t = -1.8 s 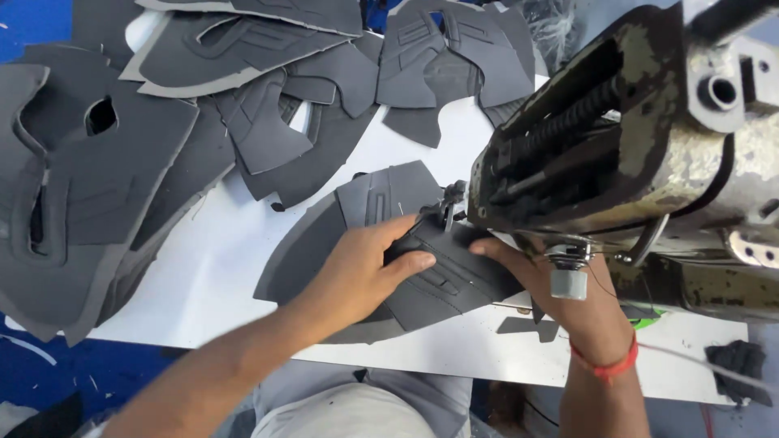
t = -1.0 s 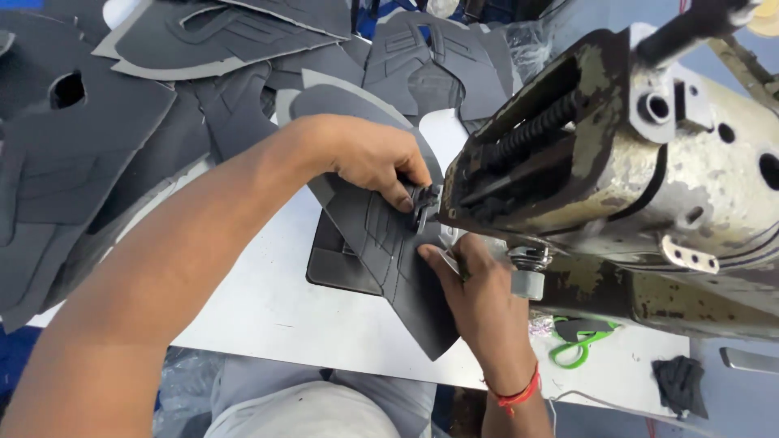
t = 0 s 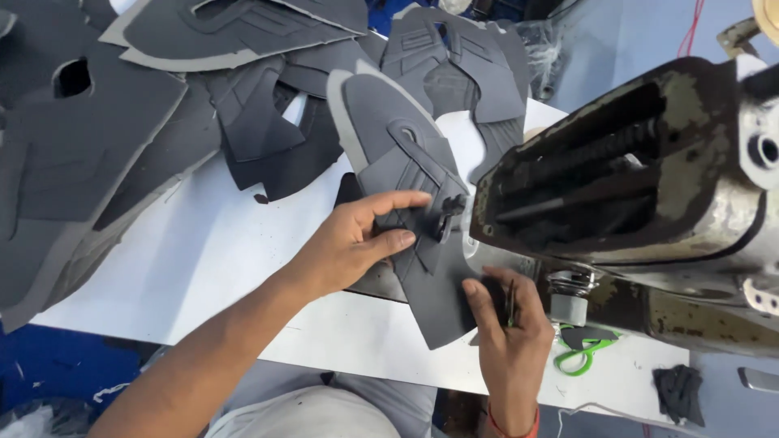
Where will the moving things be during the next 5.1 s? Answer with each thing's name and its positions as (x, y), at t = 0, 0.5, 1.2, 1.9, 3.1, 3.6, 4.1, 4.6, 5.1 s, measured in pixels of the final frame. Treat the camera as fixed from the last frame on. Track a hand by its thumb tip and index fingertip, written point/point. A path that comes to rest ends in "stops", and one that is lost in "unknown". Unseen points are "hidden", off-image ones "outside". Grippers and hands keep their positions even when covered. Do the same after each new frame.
dark grey shoe upper: (408, 195) (413, 159) (396, 161) stops
dark grey shoe upper: (58, 158) (58, 158) (58, 158) (37, 176) (371, 334) (374, 335) (392, 346) (392, 346) (402, 325)
green-handled thread snips: (509, 304) hidden hidden (513, 330) (443, 371) (440, 367) (474, 349) (468, 350) (478, 314)
small black fabric patch: (494, 344) (494, 344) (494, 344) hidden (400, 334) (397, 327) hidden hidden hidden
left hand: (413, 240)/(430, 203) (419, 202)/(433, 167) (387, 216)/(384, 177) (84, 182)/(24, 121) (367, 345)/(367, 356) (381, 359)/(367, 351) (382, 362)/(390, 331) (388, 366)/(383, 345) (400, 351)/(387, 338)
right hand: (470, 284)/(488, 274) (506, 256)/(495, 230) (506, 298)/(519, 299) (495, 315)/(483, 311) (404, 362)/(408, 352) (404, 360)/(408, 346) (439, 340)/(454, 313) (429, 345)/(463, 317) (428, 313)/(479, 297)

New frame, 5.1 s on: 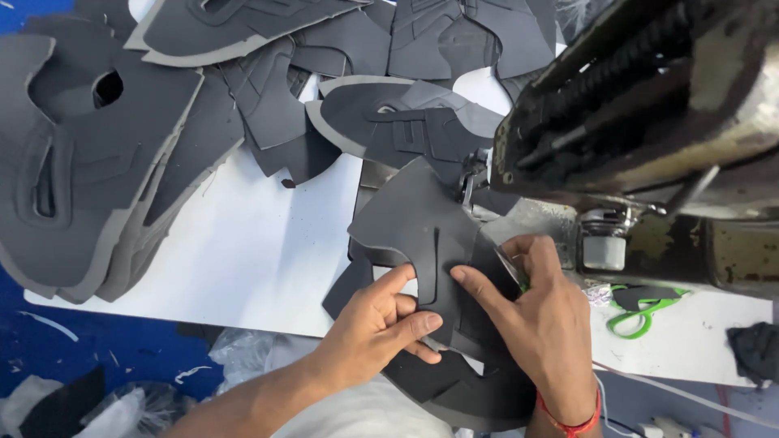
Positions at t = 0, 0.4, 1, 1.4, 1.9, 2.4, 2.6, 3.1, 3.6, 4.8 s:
dark grey shoe upper: (411, 128) (411, 128) (411, 128) (411, 128) (411, 128) (411, 128) (411, 128) (411, 128) (411, 128) (319, 204)
dark grey shoe upper: (432, 286) (434, 260) (441, 224) (447, 210) (461, 187) (460, 188) (464, 188) (484, 178) (450, 161) (445, 161)
green-handled thread snips: (514, 273) (515, 247) (527, 221) (551, 231) hidden hidden hidden hidden (498, 254) hidden
left hand: (433, 314)/(420, 304) (433, 287)/(416, 283) (441, 242)/(440, 218) (442, 233)/(440, 194) (458, 193)/(434, 187) (460, 161)/(451, 151) (461, 165)/(442, 168) (460, 117)/(443, 58) (396, 214)/(367, 172) (397, 244)/(411, 163)
right hand: (459, 274)/(515, 255) (458, 246)/(515, 230) (473, 217)/(521, 196) (519, 241)/(503, 214) (539, 186)/(517, 162) (539, 169)/(559, 139) (543, 171)/(556, 141) (556, 199)/(567, 177) (489, 244)/(487, 202) (502, 282)/(507, 271)

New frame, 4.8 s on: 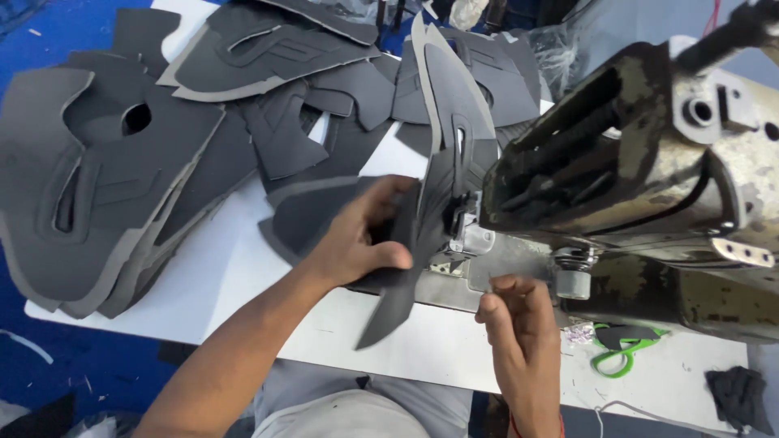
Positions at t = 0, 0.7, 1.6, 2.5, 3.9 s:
dark grey shoe upper: (329, 217) (304, 127) (367, 74) stops
dark grey shoe upper: (441, 183) (433, 187) (399, 214) (421, 245) (423, 197)
green-handled thread snips: hidden (422, 276) (495, 305) (535, 249) (524, 288)
left hand: (397, 251)/(412, 184) (392, 279)/(328, 203) (412, 240)/(413, 240) (451, 246)/(435, 215) (433, 243)/(440, 204)
right hand: (489, 295)/(494, 286) (386, 262)/(410, 253) (477, 299)/(484, 268) (486, 258)/(497, 224) (484, 273)/(502, 266)

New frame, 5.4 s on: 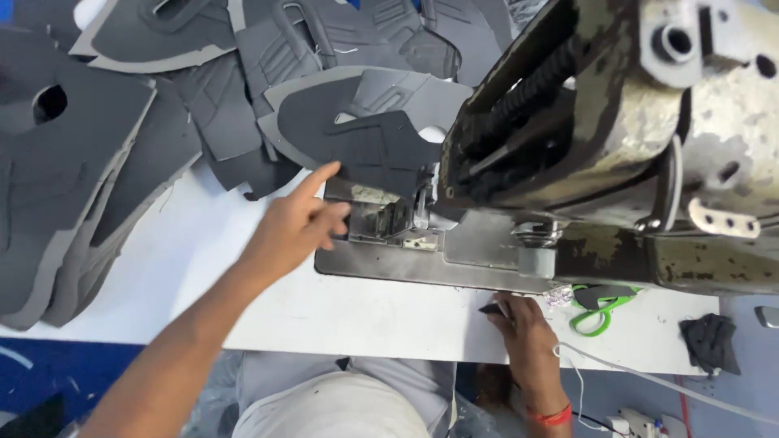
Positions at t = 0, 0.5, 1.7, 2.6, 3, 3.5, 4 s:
dark grey shoe upper: (49, 170) (40, 172) (155, 274) (371, 338) (378, 339) (380, 333) (390, 308)
green-handled thread snips: hidden (484, 322) (526, 365) (459, 352) (472, 328) (475, 321) (476, 291)
small black fabric patch: (492, 309) (447, 322) (472, 341) (410, 325) hidden hidden hidden
left hand: (345, 207)/(339, 167) (93, 171)/(51, 124) (226, 267)/(189, 263) (398, 344)/(375, 345) (383, 341)/(368, 339) (385, 333)/(374, 332) (396, 325)/(383, 317)
right hand: (492, 316)/(500, 297) (455, 317)/(454, 309) (486, 342)/(502, 335) (420, 330)/(435, 327) (437, 320)/(455, 298) (438, 312)/(455, 292) (421, 290)/(472, 269)

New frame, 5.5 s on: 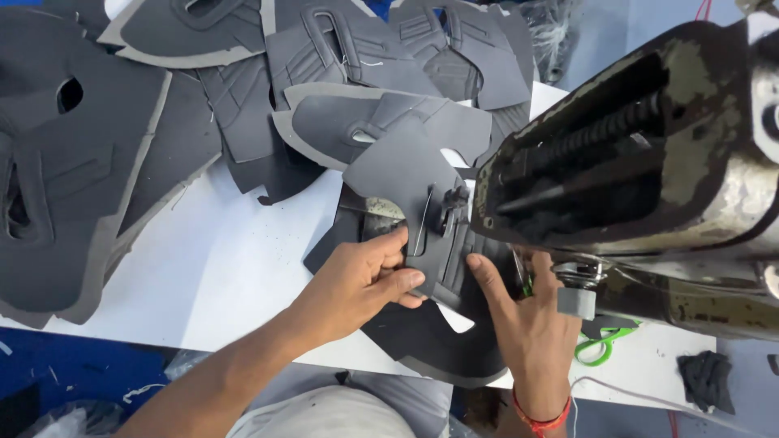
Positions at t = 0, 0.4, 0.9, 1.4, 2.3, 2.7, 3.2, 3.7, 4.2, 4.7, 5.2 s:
dark grey shoe upper: (365, 122) (365, 122) (365, 122) (365, 122) (318, 182) (270, 181) (248, 53) (286, 46) stops
dark grey shoe upper: (420, 255) (427, 236) (428, 229) (434, 234) (423, 233) (431, 236) (429, 244) (414, 229) (385, 243) (407, 240) (396, 270)
green-handled thread snips: (525, 277) hidden hidden hidden (467, 350) (379, 299) (432, 351) (459, 295) (543, 346) (475, 325) (479, 308)
left hand: (421, 273)/(424, 246) (428, 244)/(407, 242) (433, 210)/(411, 210) (463, 156)/(444, 125) (376, 297)/(370, 226) (323, 221)/(268, 235) (368, 163)/(312, 83) (397, 243)/(406, 215) (404, 301)/(405, 283) (433, 249)/(425, 212) (433, 278)/(416, 236)
right hand: (497, 278)/(476, 251) (511, 242)/(493, 212) (508, 207)/(532, 181) (516, 215)/(539, 193) (443, 353)/(461, 328) (337, 295)/(381, 277) (395, 340)/(405, 338) (434, 271)/(420, 280) (512, 312)/(523, 298) (439, 308)/(467, 290) (488, 286)/(486, 245)

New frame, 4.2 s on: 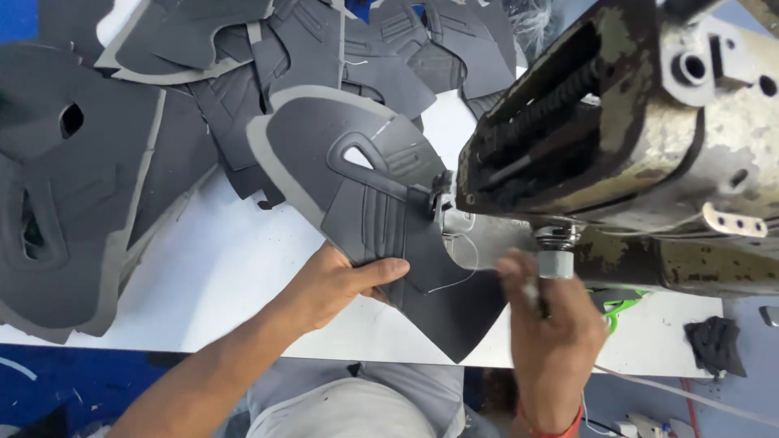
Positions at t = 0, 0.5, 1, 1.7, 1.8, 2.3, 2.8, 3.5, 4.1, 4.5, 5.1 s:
dark grey shoe upper: (365, 71) (365, 71) (365, 71) (365, 71) (365, 71) (365, 71) (365, 71) (365, 71) (365, 71) (365, 71) (379, 30)
dark grey shoe upper: (262, 30) (262, 30) (262, 30) (262, 30) (262, 30) (262, 30) (262, 30) (262, 30) (262, 30) (262, 30) outside
dark grey shoe upper: (380, 213) (398, 206) (390, 236) (400, 205) (404, 200) (400, 187) (413, 157) (364, 85) (385, 122) stops
green-handled thread snips: (536, 298) (471, 283) (474, 268) (478, 250) (486, 253) (518, 267) (533, 234) (464, 312) (444, 329) stops
heap of dark grey shoe uppers: (237, 109) (237, 109) (237, 109) (237, 109) (237, 109) (237, 109) (237, 109) (237, 109) (237, 109) (237, 109) (310, 55)
left hand: (402, 265)/(403, 253) (422, 209)/(412, 176) (427, 243)/(411, 207) (423, 183)/(454, 145) (399, 197)/(407, 129) (411, 230)/(420, 186) (418, 187)/(428, 145) (402, 172)/(414, 168) (375, 221)/(385, 206) (316, 216)/(291, 188) (340, 75)/(331, 48)
right hand: (504, 268)/(514, 255) (435, 270)/(461, 252) (479, 246)/(475, 207) (443, 241)/(476, 254) (450, 247)/(483, 254) (479, 254)/(496, 256) (510, 216)/(511, 204) (453, 304)/(448, 297) (443, 324)/(444, 313) (445, 329)/(444, 315) (451, 328)/(443, 308)

